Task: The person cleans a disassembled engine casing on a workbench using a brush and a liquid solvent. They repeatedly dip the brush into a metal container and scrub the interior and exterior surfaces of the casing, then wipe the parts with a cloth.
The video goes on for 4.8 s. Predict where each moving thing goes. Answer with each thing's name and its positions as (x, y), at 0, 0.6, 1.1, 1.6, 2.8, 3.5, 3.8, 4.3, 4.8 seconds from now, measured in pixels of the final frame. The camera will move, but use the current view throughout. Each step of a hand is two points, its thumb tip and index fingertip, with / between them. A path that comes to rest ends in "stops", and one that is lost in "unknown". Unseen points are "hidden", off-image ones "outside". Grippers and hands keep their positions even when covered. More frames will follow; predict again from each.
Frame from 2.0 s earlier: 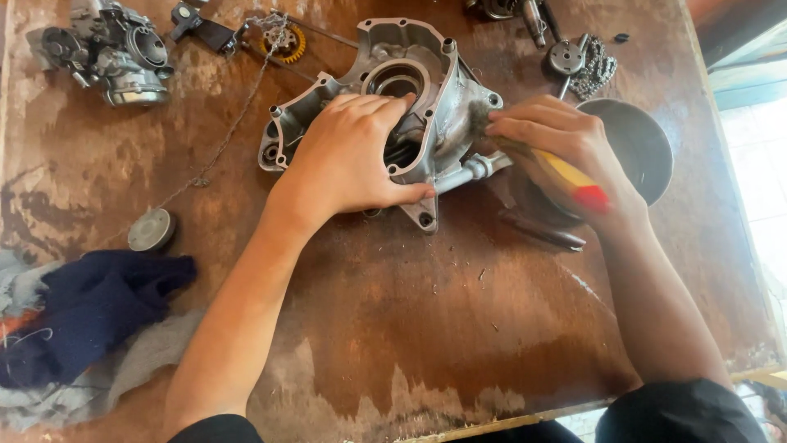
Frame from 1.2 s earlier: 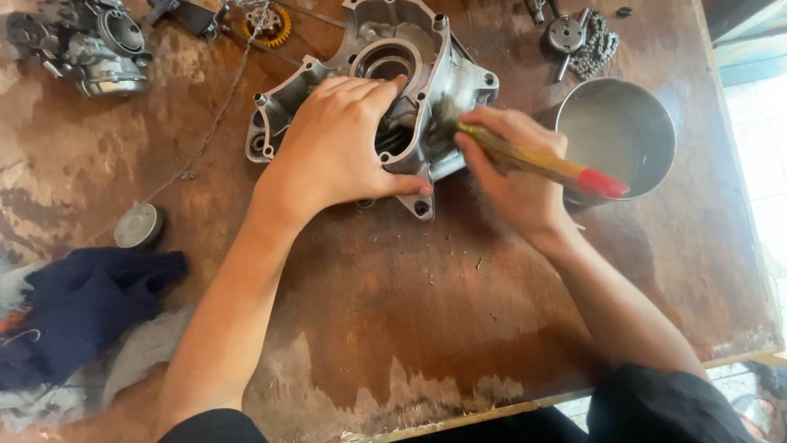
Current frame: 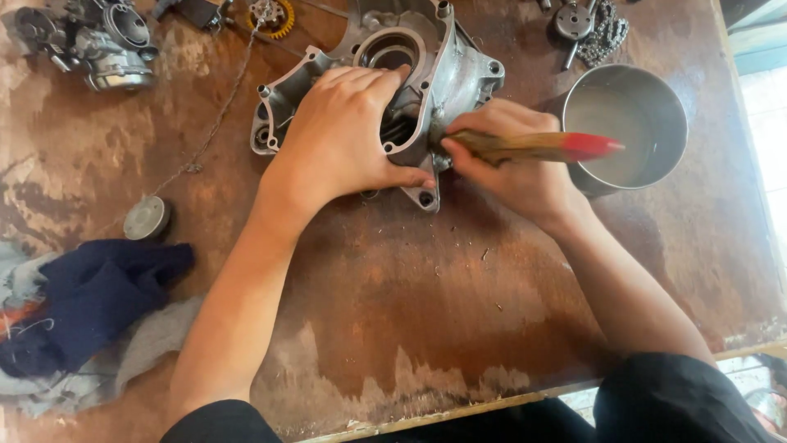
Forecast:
wooden paintbrush with red tip: (519, 145) (551, 107) (566, 53) (504, 69) (492, 1) (516, 87) (515, 111) (503, 163) (560, 130)
right hand: (449, 146)/(456, 130) (491, 111)/(498, 94) (477, 86)/(486, 76) (451, 102)/(460, 103) (463, 6)/(487, 5) (457, 132)/(470, 138) (472, 115)/(472, 113) (461, 167)/(457, 142) (502, 128)/(508, 117)

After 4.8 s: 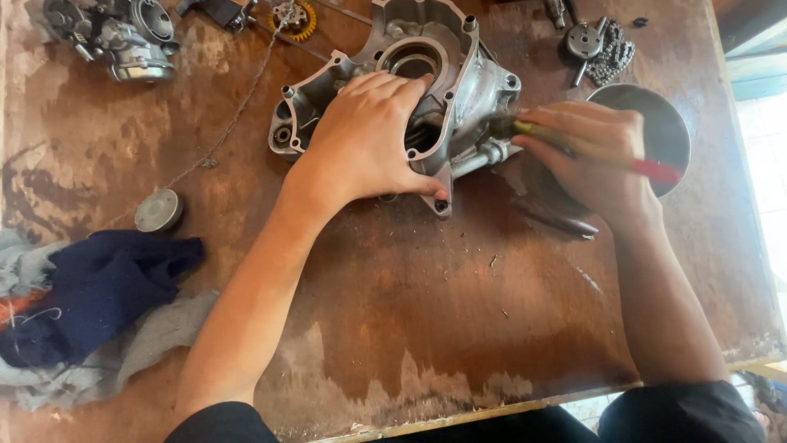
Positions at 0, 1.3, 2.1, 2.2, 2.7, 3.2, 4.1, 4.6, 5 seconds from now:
wooden paintbrush with red tip: (572, 144) (593, 128) (568, 124) (588, 83) (611, 64) (508, 130) (599, 28) (594, 60) (570, 22)
right hand: (516, 140)/(522, 130) (542, 105)/(543, 85) (520, 117)/(524, 90) (544, 88)/(547, 71) (540, 72)/(555, 47) (483, 132)/(489, 105) (545, 37)/(572, 11) (525, 99)/(567, 50) (508, 51)/(562, 6)

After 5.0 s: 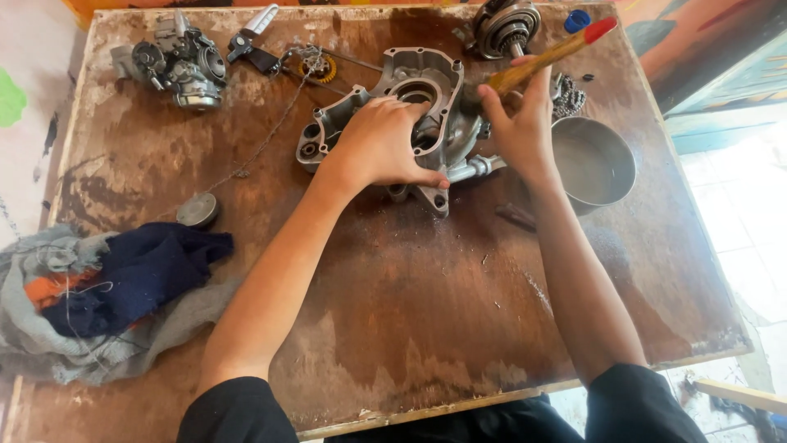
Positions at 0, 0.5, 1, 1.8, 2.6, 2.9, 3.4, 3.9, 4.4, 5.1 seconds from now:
wooden paintbrush with red tip: (531, 66) (521, 71) (514, 76) (521, 95) (529, 76) (525, 103) (629, 122) (615, 146) (657, 157) (656, 173)
silver metal engine casing: (403, 124) (401, 122) (402, 123) (405, 120) (408, 124) (411, 123) (408, 121) (420, 117) (424, 112) (413, 117)
right hand: (490, 87)/(525, 57) (477, 104)/(506, 67) (475, 103)/(505, 68) (479, 127)/(503, 89) (485, 101)/(514, 69) (476, 134)/(503, 96) (589, 135)/(612, 101) (593, 167)/(606, 158) (623, 160)/(637, 153) (634, 172)/(647, 156)

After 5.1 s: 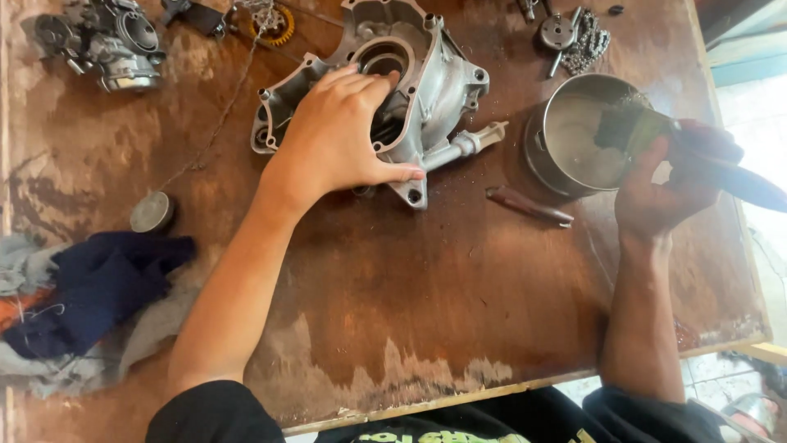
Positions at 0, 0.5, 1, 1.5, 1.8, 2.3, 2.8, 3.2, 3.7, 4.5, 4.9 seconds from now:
wooden paintbrush with red tip: (689, 150) (684, 147) (683, 141) (531, 44) (518, 73) (531, 82) (537, 72) (520, 140) (523, 137) (522, 162) (493, 174)
left hand: (422, 187)/(389, 83) (422, 194)/(388, 82) (427, 193)/(391, 86) (416, 203)/(388, 83) (415, 200)/(387, 86) (418, 198)/(390, 87) (415, 198)/(388, 90) stops
right hand: (660, 148)/(679, 129) (658, 140)/(678, 129) (666, 134)/(693, 122) (489, 58)/(497, 32) (478, 92)/(484, 72) (499, 88)/(511, 69) (490, 81)/(511, 63) (479, 130)/(497, 123) (484, 124)/(501, 116) (493, 159)/(495, 147) (463, 174)/(458, 161)

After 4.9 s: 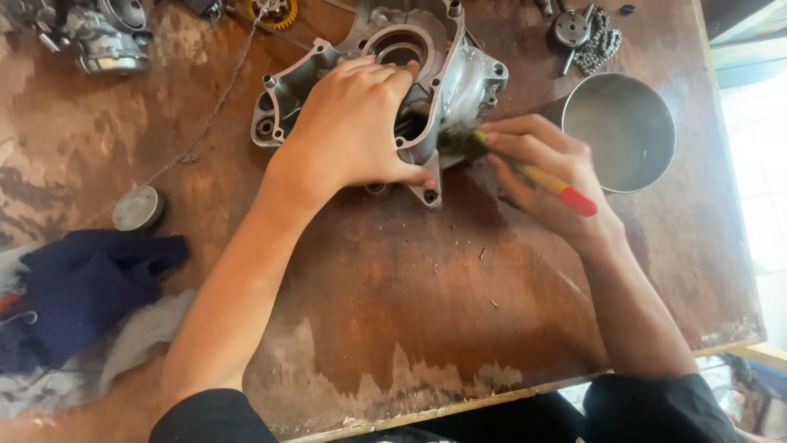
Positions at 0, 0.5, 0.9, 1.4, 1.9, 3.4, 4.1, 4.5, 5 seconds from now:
wooden paintbrush with red tip: (523, 167) (564, 147) (623, 80) (625, 56) (572, 92) (603, 97) (625, 76) (620, 81) (599, 101)
silver metal engine casing: (385, 89) (390, 84) (390, 81) (393, 84) (395, 84) stops
right hand: (488, 166)/(486, 152) (516, 141)/(518, 130) (583, 80)/(589, 57) (568, 58)/(582, 39) (535, 100)/(533, 83) (548, 101)/(546, 94) (581, 78)/(581, 70) (576, 87)/(564, 72) (550, 108)/(549, 96)

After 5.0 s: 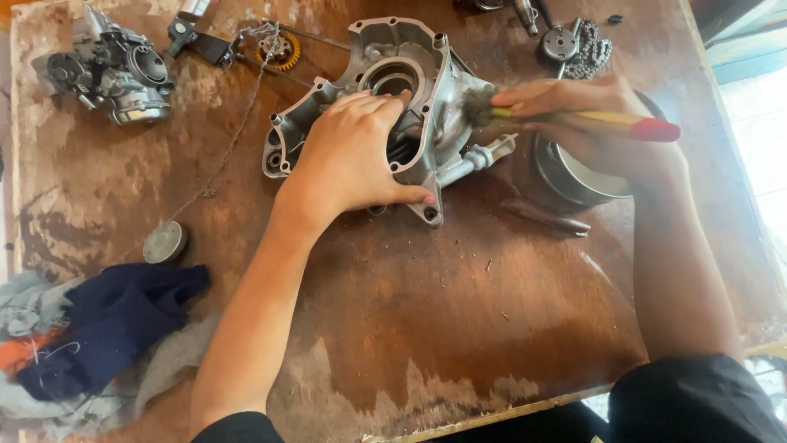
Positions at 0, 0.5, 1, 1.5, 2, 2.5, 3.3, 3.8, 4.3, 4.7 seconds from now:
wooden paintbrush with red tip: (572, 118) (550, 111) (508, 186) (523, 173) (529, 195) (516, 190) (509, 244) (493, 286) (469, 269) (428, 299)
left hand: (430, 203)/(397, 100) (428, 202)/(397, 97) (428, 227)/(395, 96) (422, 227)/(394, 98) (421, 220)/(397, 95) (426, 222)/(401, 94) (442, 193)/(400, 101) (441, 174)/(401, 97) (452, 188)/(405, 98) (456, 174)/(404, 103)
right hand: (527, 128)/(525, 117) (519, 122)/(512, 111) (472, 195)/(462, 174) (495, 172)/(493, 150) (481, 196)/(485, 178) (486, 183)/(485, 164) (463, 232)/(457, 214) (477, 284)/(445, 257) (439, 265)/(433, 246) (396, 288)/(391, 269)

